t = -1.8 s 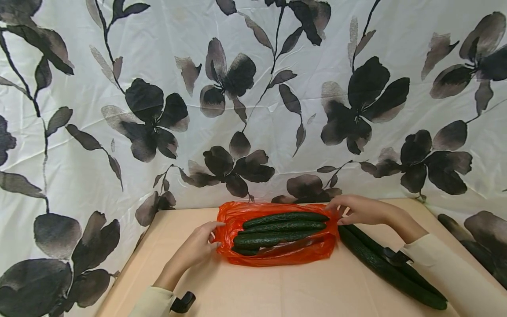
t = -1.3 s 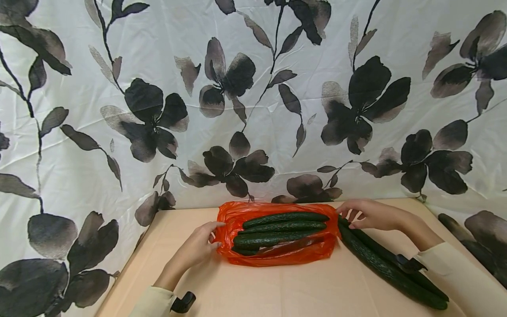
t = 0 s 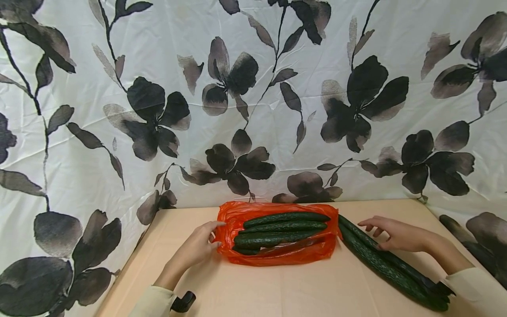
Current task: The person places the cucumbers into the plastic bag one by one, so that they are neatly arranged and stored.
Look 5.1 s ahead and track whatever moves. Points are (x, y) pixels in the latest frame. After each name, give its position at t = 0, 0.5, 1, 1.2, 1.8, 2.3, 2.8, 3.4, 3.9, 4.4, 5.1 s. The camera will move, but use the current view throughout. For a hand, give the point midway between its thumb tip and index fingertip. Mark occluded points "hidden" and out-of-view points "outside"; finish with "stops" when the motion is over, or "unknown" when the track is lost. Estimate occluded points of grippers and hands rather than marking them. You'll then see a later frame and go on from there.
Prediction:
long dark green cucumber: (392, 258) (392, 252) (392, 245) (391, 244) (387, 230) (376, 216) (352, 204) (322, 201) (303, 206) (291, 211) (284, 216)
right hand: (367, 237) (369, 241) (369, 237) (371, 237) (374, 227) (360, 214) (338, 203) (314, 203) (296, 208) (285, 213) (275, 219)

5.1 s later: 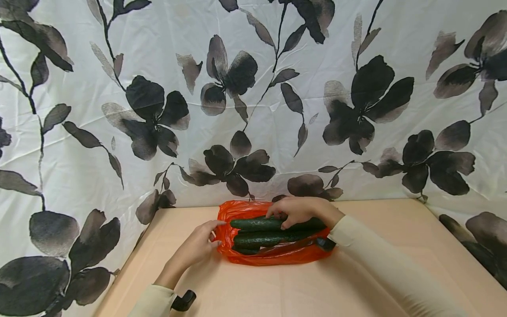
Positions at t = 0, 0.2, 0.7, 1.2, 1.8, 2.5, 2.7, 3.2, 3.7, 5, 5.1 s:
right hand: (272, 225) (273, 228) (275, 235) (280, 234) (287, 229) (306, 222) (313, 224) (328, 231) (341, 237) (360, 257) (360, 259)

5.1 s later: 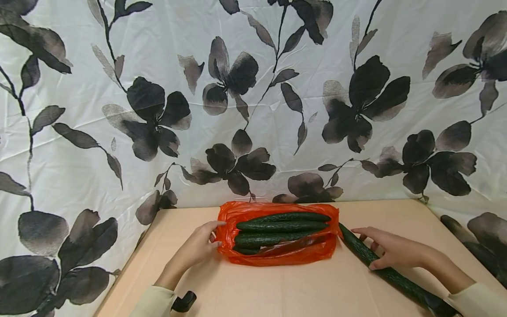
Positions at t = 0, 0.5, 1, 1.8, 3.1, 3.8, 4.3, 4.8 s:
long dark green cucumber: (389, 274) (390, 275) (390, 269) (392, 258) (385, 205) (346, 196) (321, 189) (302, 186)
right hand: (360, 250) (361, 252) (366, 252) (375, 248) (369, 200) (339, 193) (315, 187) (296, 185)

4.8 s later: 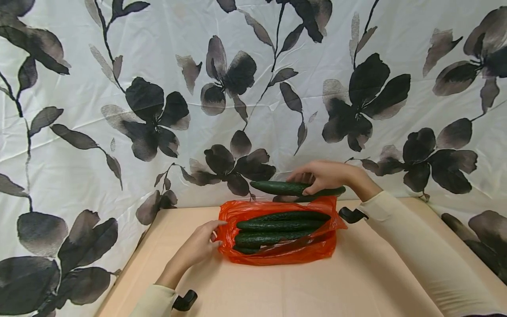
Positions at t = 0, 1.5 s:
long dark green cucumber: (297, 189) (285, 217)
right hand: (294, 188) (278, 216)

